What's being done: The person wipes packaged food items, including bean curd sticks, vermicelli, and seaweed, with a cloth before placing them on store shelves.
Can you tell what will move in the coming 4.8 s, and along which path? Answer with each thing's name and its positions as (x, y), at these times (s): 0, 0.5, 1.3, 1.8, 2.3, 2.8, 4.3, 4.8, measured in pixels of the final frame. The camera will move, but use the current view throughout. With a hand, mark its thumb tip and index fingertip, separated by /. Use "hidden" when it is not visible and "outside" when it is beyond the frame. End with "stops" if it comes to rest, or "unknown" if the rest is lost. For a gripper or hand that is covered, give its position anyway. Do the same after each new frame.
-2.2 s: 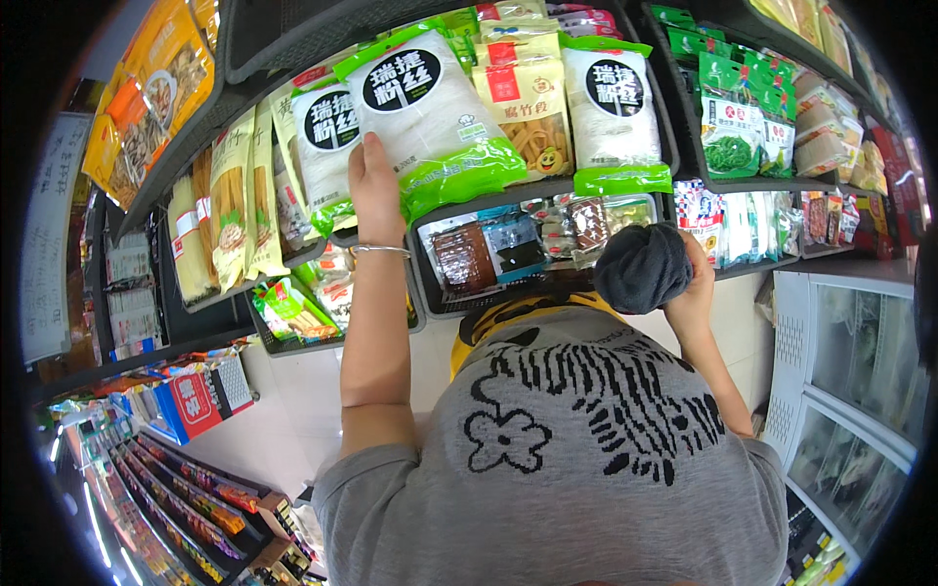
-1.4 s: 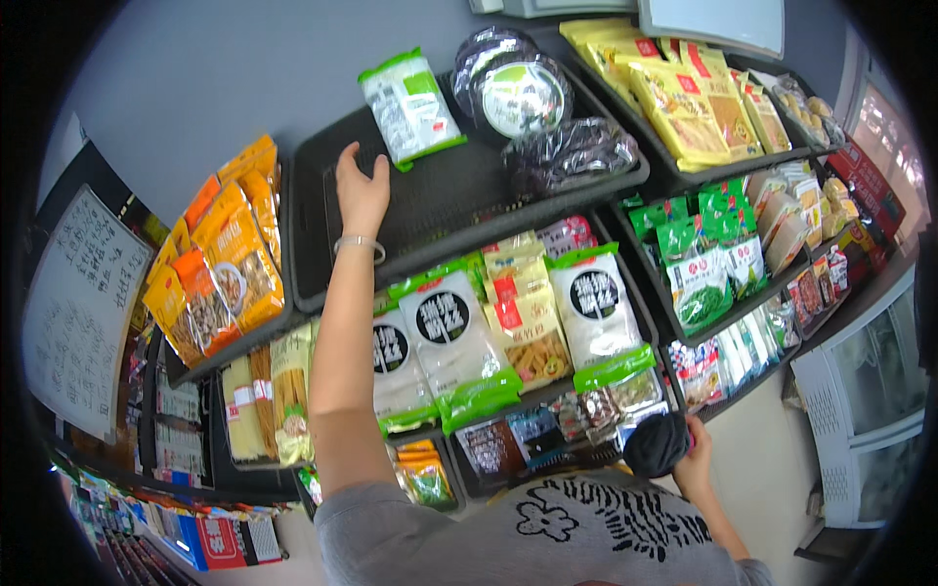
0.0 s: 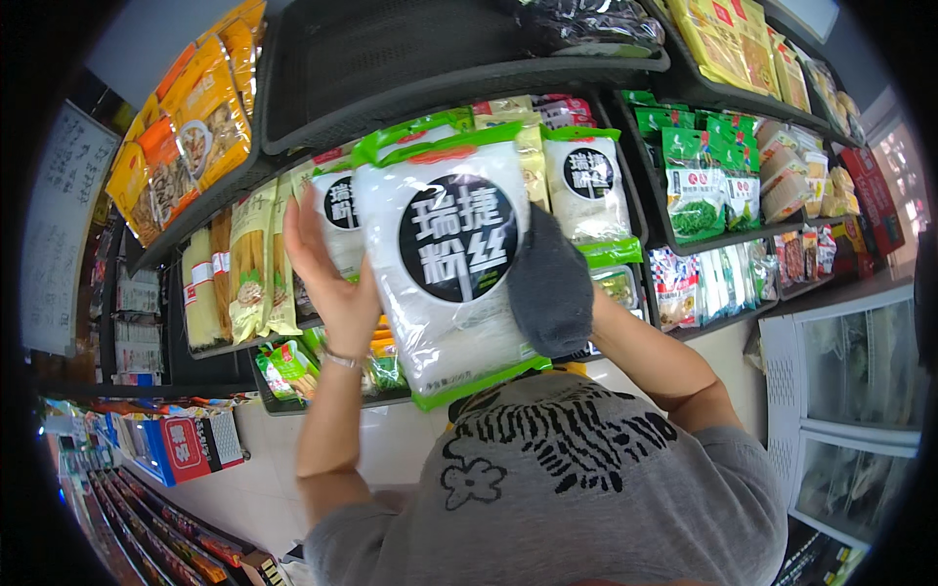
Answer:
dark grey and maroon cloth: (551, 286) (460, 291) (446, 327) (504, 278) (557, 307) (622, 327) (604, 213) (574, 201)
white and green vermicelli bag: (451, 264) (482, 200) (397, 240) (409, 243) (393, 200) stops
round dried seaweed pack: (594, 18) (594, 18) (594, 18) (594, 18) (594, 18) (594, 18) (550, 174) (518, 166)
round dried seaweed pack: (598, 41) (598, 41) (598, 41) (598, 41) (598, 41) (598, 41) (483, 156) (443, 144)
left hand: (374, 237)/(313, 194) (462, 314)/(460, 283) (377, 295)/(428, 272) (403, 295)/(389, 271) (352, 213)/(354, 206) (433, 123)/(398, 63) (508, 220)/(471, 179) (451, 209)/(424, 175)
right hand: (512, 256)/(495, 240) (456, 334)/(425, 282) (472, 382)/(429, 336) (473, 280)/(472, 242) (528, 304)/(510, 287) (597, 313)/(596, 293) (581, 224)/(599, 175) (542, 239)/(570, 162)

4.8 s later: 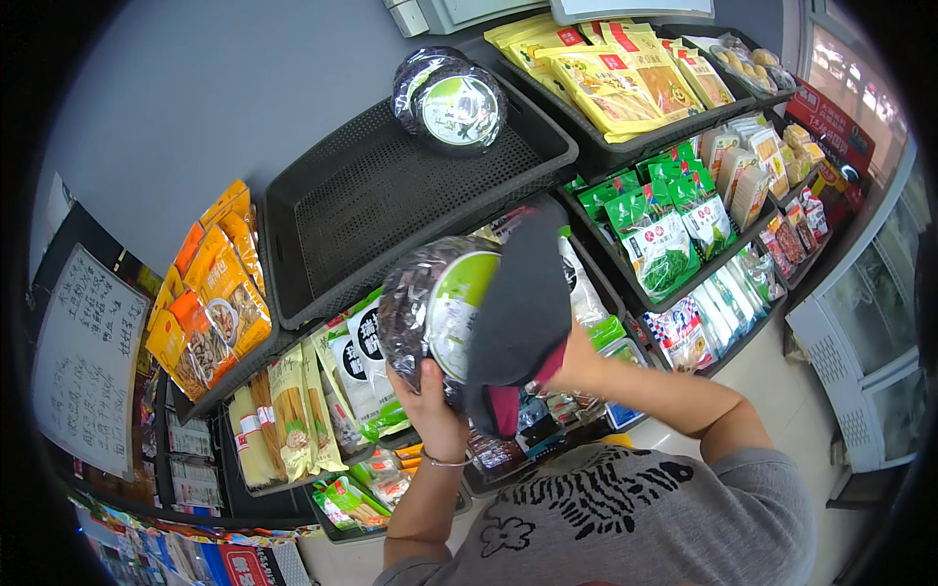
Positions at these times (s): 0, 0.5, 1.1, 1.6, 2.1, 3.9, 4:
dark grey and maroon cloth: (519, 322) (574, 308) (564, 367) (558, 401) (597, 401) (510, 332) (503, 334)
round dried seaweed pack: (462, 315) (429, 323) (541, 359) (482, 322) (304, 221) (338, 242) (338, 242)
round dried seaweed pack: (407, 311) (428, 312) (450, 313) (404, 308) (362, 217) (539, 266) (530, 269)
left hand: (424, 360)/(403, 335) (372, 379)/(391, 340) (451, 380)/(438, 354) (447, 377)/(385, 359) (254, 287)/(270, 257) (515, 351)/(497, 316) (512, 357)/(495, 323)
right hand: (505, 360)/(504, 294) (592, 284)/(590, 248) (528, 399)/(505, 384) (565, 396)/(552, 381) (600, 396)/(598, 379) (502, 368)/(488, 323) (494, 367)/(478, 318)

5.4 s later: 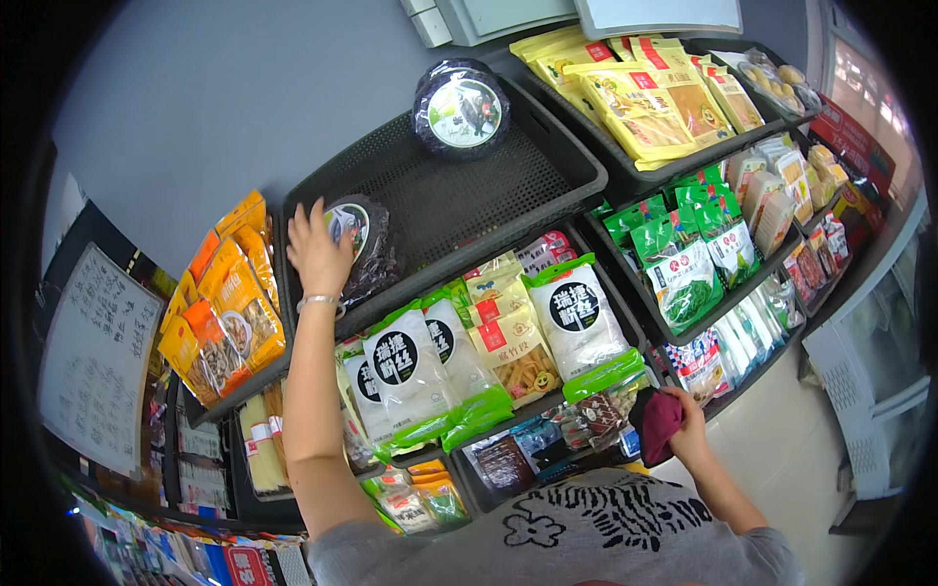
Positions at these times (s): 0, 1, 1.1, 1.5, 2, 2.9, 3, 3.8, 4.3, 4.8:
dark grey and maroon cloth: (655, 425) (702, 442) (698, 437) (660, 400) (606, 268) (572, 307) (542, 380) (585, 357) (570, 385) (572, 336)
round dried seaweed pack: (463, 111) (484, 103) (478, 103) (480, 106) (515, 299) (486, 347) (506, 350) (532, 449) hidden hidden
round dried seaweed pack: (444, 84) (454, 85) (448, 84) (442, 85) (485, 192) (447, 258) (442, 263) (492, 400) (497, 419) (472, 413)
left hand: (336, 230)/(311, 199) (461, 113)/(441, 113) (459, 110)/(435, 113) (462, 118)/(408, 111) (497, 327)/(412, 264) (498, 379)/(398, 345) (491, 387)/(397, 361) (488, 434)/(437, 410) (482, 469)/(521, 464) (461, 472)/(485, 465)
right hand: (656, 414)/(662, 391) (704, 432)/(712, 417) (700, 428)/(708, 412) (658, 395)/(665, 372) (592, 271)/(620, 211) (520, 378)/(530, 331) (517, 416)/(505, 392) (558, 358)/(540, 290) (562, 372)/(510, 334) (582, 328)/(545, 299)

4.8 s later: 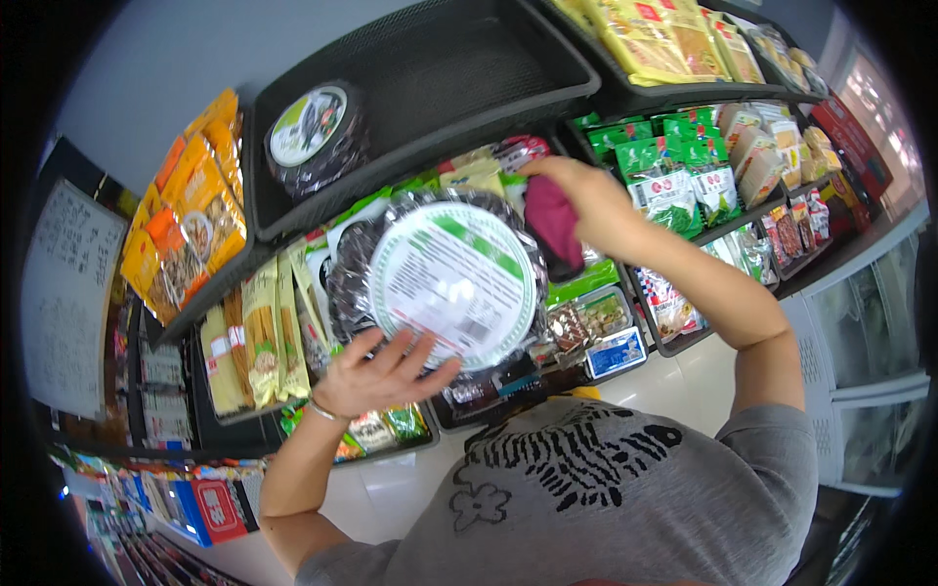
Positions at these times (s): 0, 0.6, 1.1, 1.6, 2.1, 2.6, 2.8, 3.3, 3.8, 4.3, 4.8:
dark grey and maroon cloth: (553, 223) (567, 302) (544, 313) (547, 318) (547, 322) (565, 305) (592, 292) (615, 288) (618, 287) (622, 289) (630, 301)
round dried seaweed pack: hidden hidden hidden hidden hidden (378, 292) (390, 291) (400, 289) (411, 292) stops
round dried seaweed pack: (444, 281) (407, 269) (416, 266) (421, 270) (424, 272) (461, 199) (526, 167) (565, 157) (576, 158) (578, 159) (587, 169)
left hand: (425, 365)/(452, 357) (407, 356)/(423, 345) (418, 351)/(436, 337) (423, 358)/(438, 345) (429, 359)/(440, 347) (420, 360)/(426, 347) (410, 368)/(422, 358) (414, 370)/(426, 358) (418, 370)/(431, 362) (420, 373)/(434, 363) (396, 346)/(400, 335)
right hand: (563, 217)/(527, 180) (552, 282)/(518, 223) (515, 279)/(499, 249) (510, 276)/(495, 256) (516, 278)/(500, 253) (557, 234)/(535, 223) (599, 217)/(565, 211) (625, 232)/(601, 209) (622, 245)/(613, 210) (633, 235)/(613, 215) (638, 231)/(615, 223)

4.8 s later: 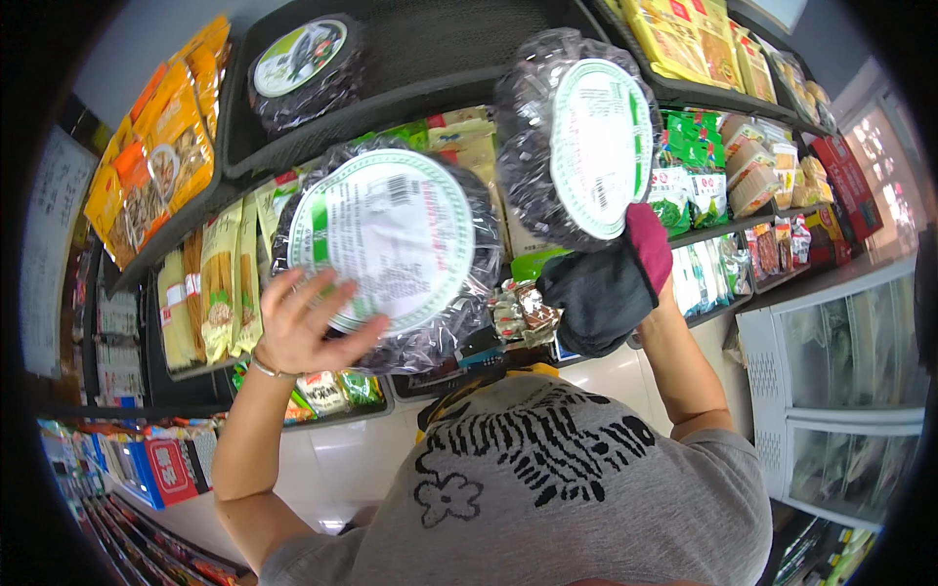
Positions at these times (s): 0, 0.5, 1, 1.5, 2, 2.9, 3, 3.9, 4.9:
dark grey and maroon cloth: (613, 286) (583, 305) (583, 307) (578, 303) (572, 303) (570, 303) (570, 300) (470, 344) (550, 241)
round dried seaweed pack: (384, 249) (343, 230) (359, 278) (356, 290) (354, 289) (351, 283) (348, 282) (411, 217) hidden
round dried seaweed pack: (586, 144) (471, 245) (474, 269) (471, 275) (466, 275) (463, 271) (462, 269) hidden (490, 186)
left hand: (359, 309)/(365, 297) (346, 273)/(349, 253) (364, 319)/(380, 297) (372, 333)/(379, 310) (371, 332)/(375, 309) (366, 327)/(364, 308) (363, 325)/(359, 308) (356, 291)/(370, 260) (541, 256)/(530, 217)
right hand: (631, 216)/(607, 203) (565, 271)/(556, 226) (562, 274)/(550, 237) (555, 274)/(543, 238) (550, 277)/(539, 238) (547, 275)/(538, 237) (548, 276)/(539, 237) (488, 312)/(441, 286) (540, 203)/(559, 186)

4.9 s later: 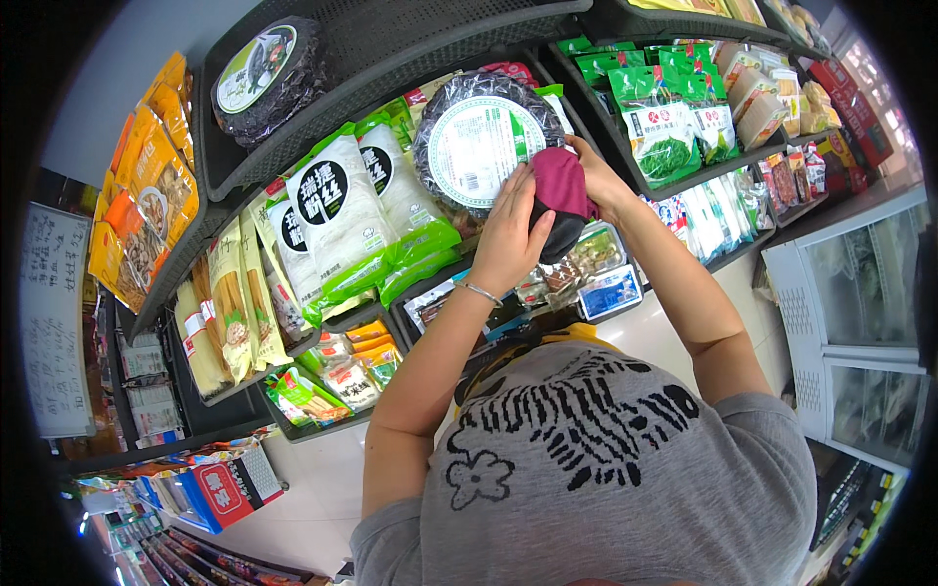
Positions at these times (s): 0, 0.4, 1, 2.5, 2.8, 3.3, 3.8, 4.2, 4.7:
dark grey and maroon cloth: (560, 198) (555, 206) (627, 258) (642, 273) (639, 280) (645, 284) (640, 266) (642, 259) (696, 247)
round dried seaweed pack: (267, 76) (267, 76) (263, 73) (141, 110) (151, 89) (191, 66) (202, 94) (223, 118) (453, 146)
round dried seaweed pack: hidden hidden hidden hidden hidden hidden (572, 121) (599, 131) hidden
round dried seaweed pack: (487, 149) (483, 155) (567, 183) (596, 194) (590, 197) (601, 201) (569, 196) (570, 189) (650, 148)
left hand: (551, 214)/(533, 175) (543, 234)/(533, 191) (305, 110)/(243, 76) (96, 225)/(118, 148) (128, 172)/(126, 149) (130, 173)/(165, 100) (141, 198)/(171, 134) (215, 203)/(189, 172) (424, 221)/(468, 175)
right hand: (543, 159)/(561, 139) (543, 161)/(555, 143) (631, 194)/(626, 169) (665, 217)/(658, 200) (671, 220)/(659, 204) (665, 225)/(666, 198) (645, 221)/(673, 170) (629, 235)/(678, 174) (715, 195)/(722, 174)

